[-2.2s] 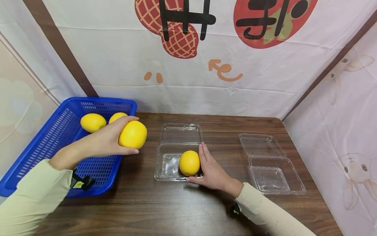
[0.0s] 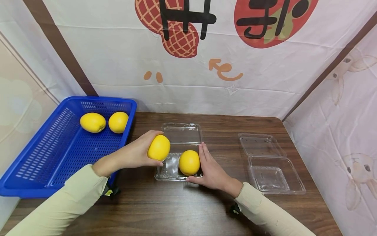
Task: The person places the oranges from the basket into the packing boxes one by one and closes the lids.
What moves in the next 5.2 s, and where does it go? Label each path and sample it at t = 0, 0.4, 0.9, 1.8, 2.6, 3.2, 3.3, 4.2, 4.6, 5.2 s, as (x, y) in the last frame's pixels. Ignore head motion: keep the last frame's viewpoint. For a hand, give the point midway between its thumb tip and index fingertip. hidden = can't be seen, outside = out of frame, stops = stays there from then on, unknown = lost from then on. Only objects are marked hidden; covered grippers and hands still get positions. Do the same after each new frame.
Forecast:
orange: (159, 148) (163, 151) (166, 153) (172, 156) (172, 161) stops
left hand: (156, 148) (159, 151) (163, 152) (168, 155) (169, 160) (169, 157) (168, 155) (153, 140) stops

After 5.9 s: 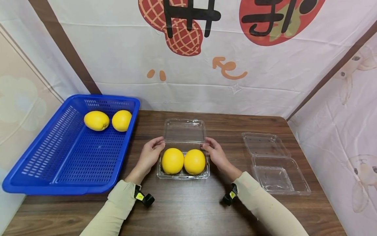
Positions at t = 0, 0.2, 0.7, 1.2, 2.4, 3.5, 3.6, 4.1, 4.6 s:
clear plastic clamshell box: (184, 151) (184, 150) (184, 149) (184, 148) (184, 154) (184, 158) stops
left hand: (156, 140) (156, 140) (156, 136) (155, 134) (152, 131) (153, 138) (153, 139) (152, 146) (151, 154)
right hand: (196, 142) (196, 142) (197, 140) (198, 138) (203, 137) (202, 142) (202, 144) (200, 152) (200, 158)

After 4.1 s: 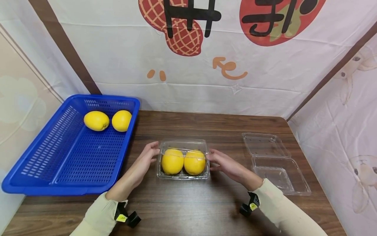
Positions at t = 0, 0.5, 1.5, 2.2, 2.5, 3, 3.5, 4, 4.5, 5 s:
left hand: (152, 146) (151, 154) (152, 163) (152, 168) (153, 169) (153, 171) (154, 174) (154, 173) (154, 174) (155, 176)
right hand: (200, 153) (201, 158) (199, 172) (199, 177) stops

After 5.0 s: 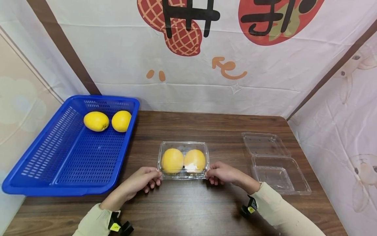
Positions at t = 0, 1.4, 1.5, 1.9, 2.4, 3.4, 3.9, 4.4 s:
orange: (173, 161) (173, 161) (173, 161) (173, 161) (172, 159) (168, 144) (166, 137) (162, 130)
clear plastic clamshell box: (184, 161) (183, 161) (183, 160) (184, 160) (183, 158) (178, 142) (175, 135) (172, 129)
left hand: (155, 176) (155, 177) (155, 177) (155, 176) (154, 174) (152, 156) (149, 148) (146, 141)
right hand: (200, 178) (200, 178) (200, 178) (200, 178) (199, 175) (192, 157) (187, 149) (183, 141)

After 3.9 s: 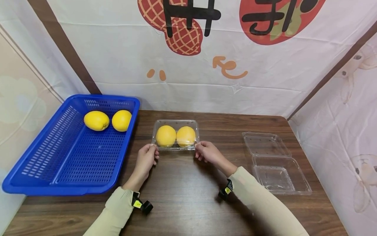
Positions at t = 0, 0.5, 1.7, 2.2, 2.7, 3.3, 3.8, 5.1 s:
orange: (166, 136) (163, 130) (161, 119) stops
clear plastic clamshell box: (176, 135) (172, 129) (170, 117) stops
left hand: (149, 147) (147, 140) (144, 127) stops
right hand: (188, 148) (183, 140) (180, 129) (180, 129) (180, 130) (182, 131) (183, 139) (206, 156)

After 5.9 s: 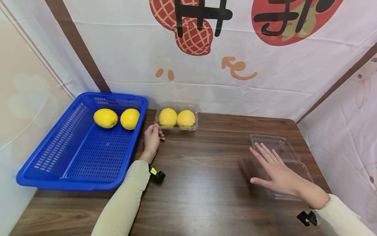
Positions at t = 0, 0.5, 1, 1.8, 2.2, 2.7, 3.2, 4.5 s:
clear plastic clamshell box: (285, 163) (285, 163) (285, 163) (285, 163) (285, 163) (279, 169) (279, 168) (261, 163)
right hand: (242, 163) (263, 167) (282, 175) (289, 181) (290, 184) (290, 184) (291, 184) (272, 177)

